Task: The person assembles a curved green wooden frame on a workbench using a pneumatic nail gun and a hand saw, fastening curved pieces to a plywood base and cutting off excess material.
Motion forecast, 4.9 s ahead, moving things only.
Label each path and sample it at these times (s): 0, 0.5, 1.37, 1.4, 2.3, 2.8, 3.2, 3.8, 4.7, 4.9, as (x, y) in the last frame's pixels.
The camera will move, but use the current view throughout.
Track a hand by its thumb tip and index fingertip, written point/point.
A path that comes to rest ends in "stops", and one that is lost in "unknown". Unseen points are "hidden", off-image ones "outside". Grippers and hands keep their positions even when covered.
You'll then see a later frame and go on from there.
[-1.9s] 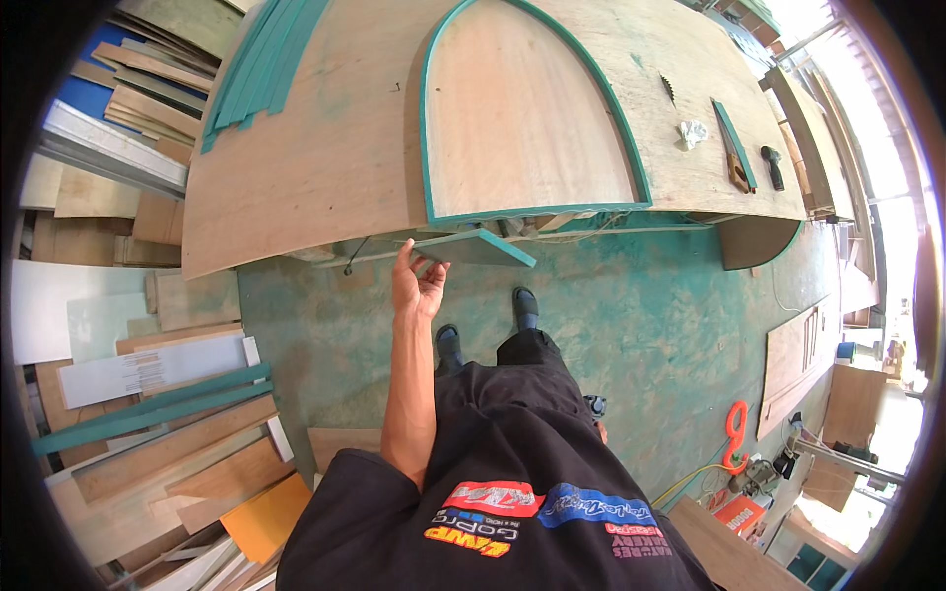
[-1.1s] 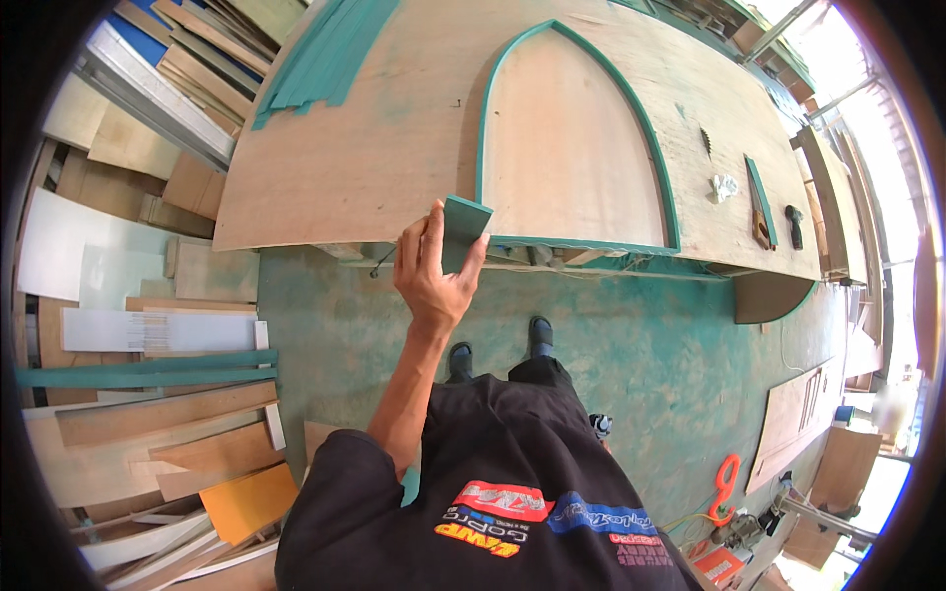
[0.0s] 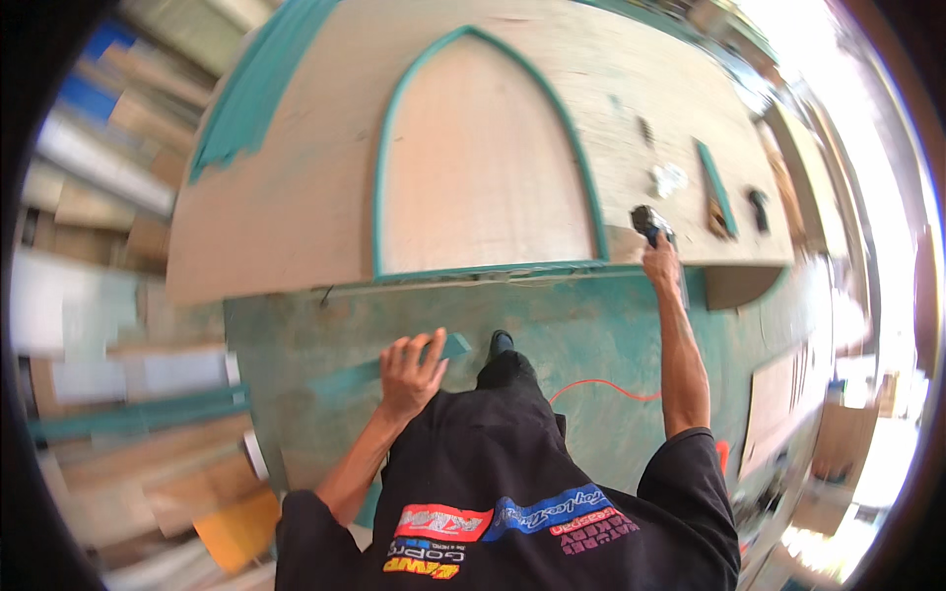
straight green wooden strip: (372, 371) (439, 349) (446, 314) (445, 315) (483, 271) (488, 266) (492, 266) (493, 267) (488, 276) (483, 271)
blue pneumatic nail gun: (653, 230) (640, 200) (638, 208) stops
left hand: (441, 363)/(443, 331) (514, 336)/(527, 310) (517, 327)/(513, 299) (512, 327)/(503, 299) (389, 266)/(381, 274) (386, 266)/(380, 272) (385, 267)/(380, 272) (389, 267)/(385, 274) stops
right hand: (650, 247)/(660, 234) (629, 215)/(641, 194) (545, 294)/(531, 307) (544, 292)/(529, 304) (549, 263)/(532, 270) (543, 257)/(530, 262) (542, 256)/(529, 261) (537, 255)/(529, 257) (488, 293)/(511, 279) (484, 275)/(485, 257)

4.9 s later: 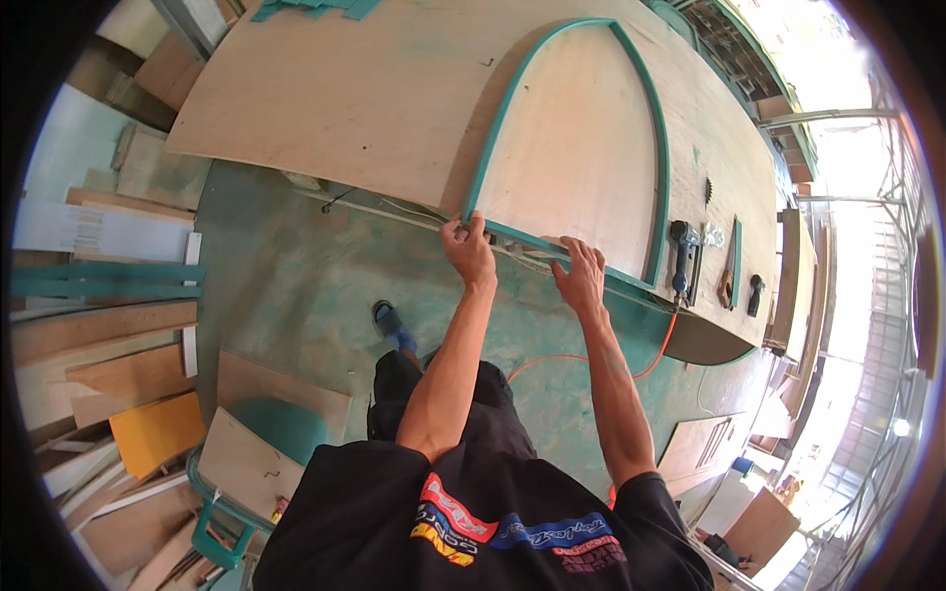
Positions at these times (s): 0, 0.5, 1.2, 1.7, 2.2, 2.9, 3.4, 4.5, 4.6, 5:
straight green wooden strip: (562, 253) (556, 249) (558, 250) (559, 252) (552, 249) (567, 256) (586, 251) (580, 240) stops
blue pneumatic nail gun: (686, 253) (686, 253) (686, 253) (686, 253) (686, 253) (686, 253) (690, 246) (569, 317) stops
left hand: (476, 212)/(461, 215) (471, 211)/(456, 214) (482, 216)/(459, 220) (483, 217)/(463, 216) (518, 241)/(521, 234) (511, 240)/(515, 230) (520, 229)/(522, 218) (526, 224)/(534, 208) (526, 227)/(538, 212) (525, 226)/(547, 208)
right hand: (557, 256)/(566, 240) (555, 256)/(557, 247) (563, 257)/(564, 245) (562, 257)/(562, 244) (556, 257)/(555, 246) (691, 266)/(712, 275) (686, 247)/(703, 248) (558, 298)/(558, 296) (560, 298)/(559, 297) (560, 292)/(561, 288)

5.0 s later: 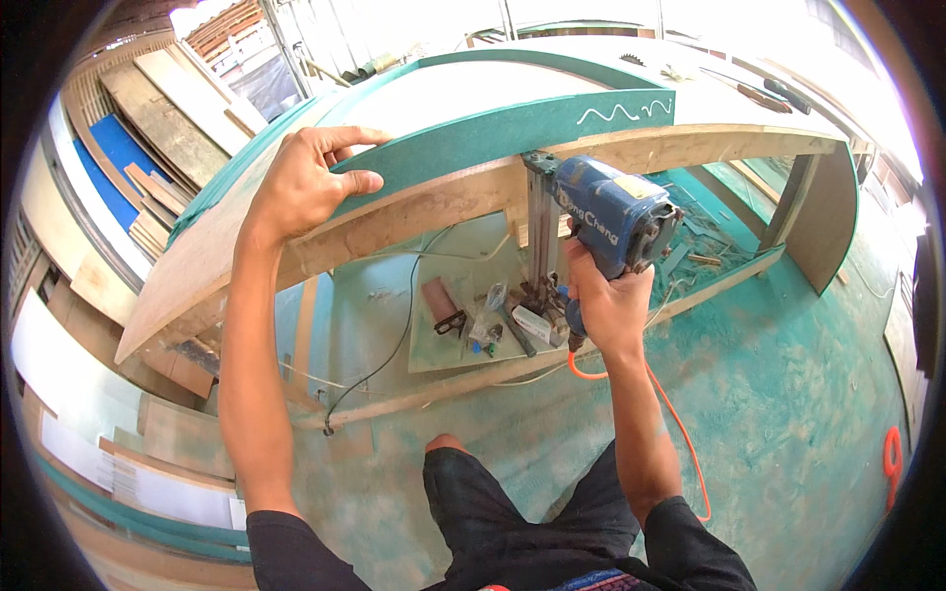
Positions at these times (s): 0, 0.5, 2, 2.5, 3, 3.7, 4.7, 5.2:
straight green wooden strip: (480, 137) (484, 137) (483, 138) (480, 137) (477, 140) (440, 151) (463, 144) (478, 140)
blue pneumatic nail gun: (599, 222) (598, 230) (604, 225) (601, 224) (612, 329) (576, 431) (640, 310) (680, 169)
left hand: (383, 189)/(386, 141) (383, 188)/(384, 145) (386, 190)/(389, 144) (384, 189)/(387, 146) (384, 183)/(376, 128) (378, 192)/(386, 159) (390, 203)/(388, 161) (373, 204)/(379, 165)
right hand: (574, 248)/(570, 243) (571, 252)/(573, 243) (574, 241)/(591, 218) (570, 243)/(586, 221) (588, 339)/(593, 336) (569, 432)/(577, 428) (677, 294)/(651, 298) (697, 152)/(663, 171)

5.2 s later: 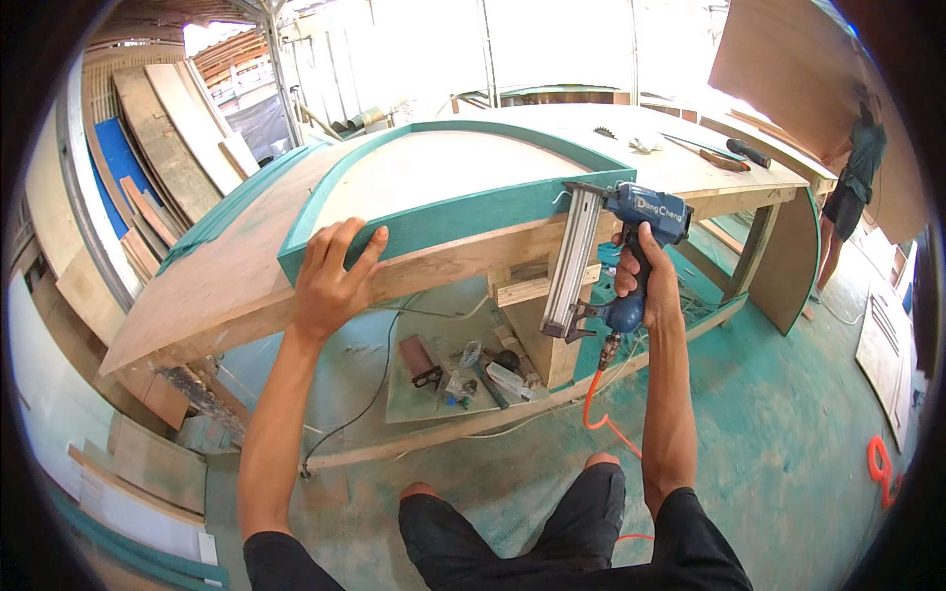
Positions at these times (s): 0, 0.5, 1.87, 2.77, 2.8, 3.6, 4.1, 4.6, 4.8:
straight green wooden strip: (466, 216) (455, 218) (433, 225) (425, 229) (424, 227) (434, 224) (447, 220) stops
blue pneumatic nail gun: (628, 241) (625, 236) (647, 229) (631, 241) (631, 241) (622, 237) (622, 237) (628, 241) (613, 239)
left hand: (373, 264)/(384, 232) (377, 264)/(384, 230) (380, 252)/(390, 226) (377, 249)/(383, 223) (376, 249)/(383, 223) (285, 262)/(275, 265) (280, 262)/(274, 264) stops
right hand: (647, 223)/(619, 241) (647, 217)/(620, 235) (662, 211)/(638, 224) (649, 210)/(626, 225) (648, 209)/(625, 224) (643, 216)/(620, 232) (639, 218)/(617, 235) (640, 219)/(619, 235) (627, 219)/(606, 240)

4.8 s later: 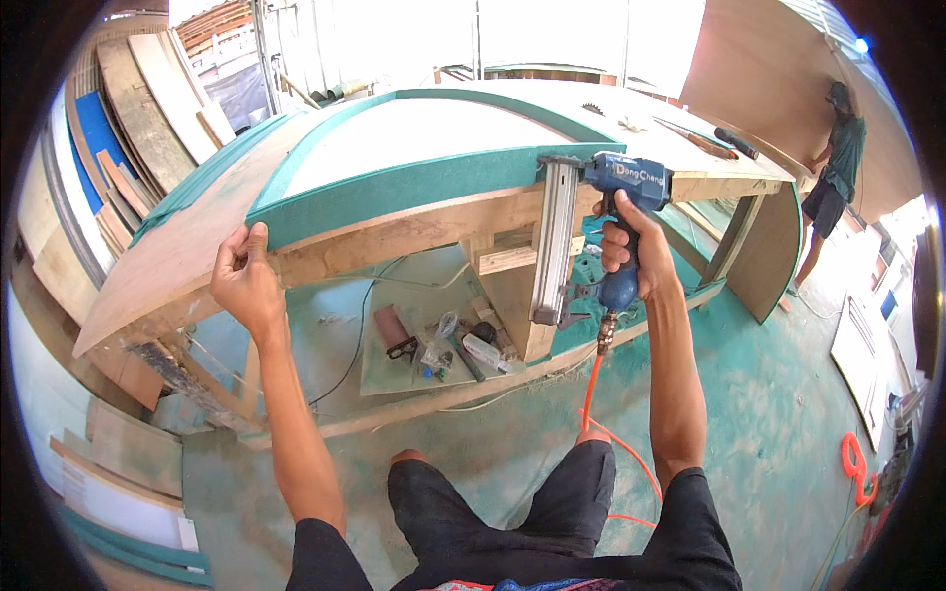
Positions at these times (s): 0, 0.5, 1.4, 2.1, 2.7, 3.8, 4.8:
straight green wooden strip: (436, 180) (442, 180) (436, 182) (421, 183) (405, 188) (417, 184) (409, 186)
blue pneumatic nail gun: (606, 211) (616, 234) (601, 232) (603, 237) (609, 237) (632, 257) (482, 275)
left hand: (256, 225)/(250, 226) (253, 224)/(250, 230) (257, 223)/(257, 230) (268, 218)/(254, 217) (295, 232)/(256, 205) (305, 236)/(279, 198) (302, 242)/(271, 199)
right hand: (621, 193)/(598, 212) (642, 212)/(615, 231) (622, 209)/(597, 226) (621, 213)/(600, 227) (630, 214)/(607, 226) (652, 251)/(628, 244) (451, 297)/(466, 291)

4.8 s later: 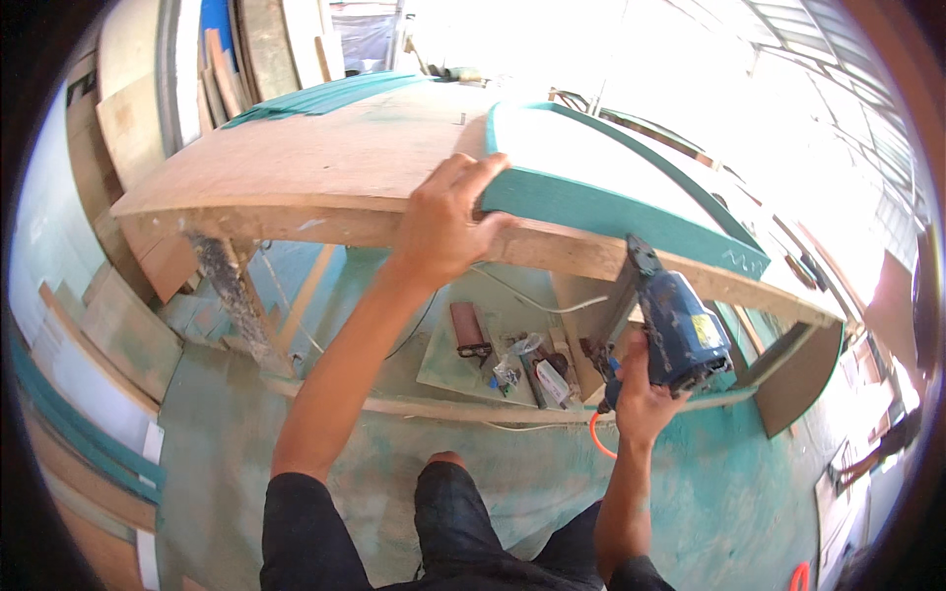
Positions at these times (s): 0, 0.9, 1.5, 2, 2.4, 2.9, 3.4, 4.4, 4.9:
blue pneumatic nail gun: (668, 328) (645, 328) (649, 384) (593, 406) (607, 343) (586, 273) (596, 259) (583, 271) (608, 312)
left hand: (511, 219)/(506, 158) (496, 216)/(501, 152) (495, 217)/(486, 153) (486, 191)/(475, 191) (472, 126)/(475, 104) (513, 164)/(521, 135) (460, 165)/(522, 135) (453, 163)/(509, 131) (448, 160)/(510, 129)
right hand: (635, 337)/(645, 336) (604, 342)/(633, 326) (614, 388)/(628, 380) (569, 424)/(582, 413) (611, 385)/(620, 316) (602, 317)/(588, 232) (601, 305)/(600, 209) (592, 308)/(582, 222) (612, 348)/(611, 268)

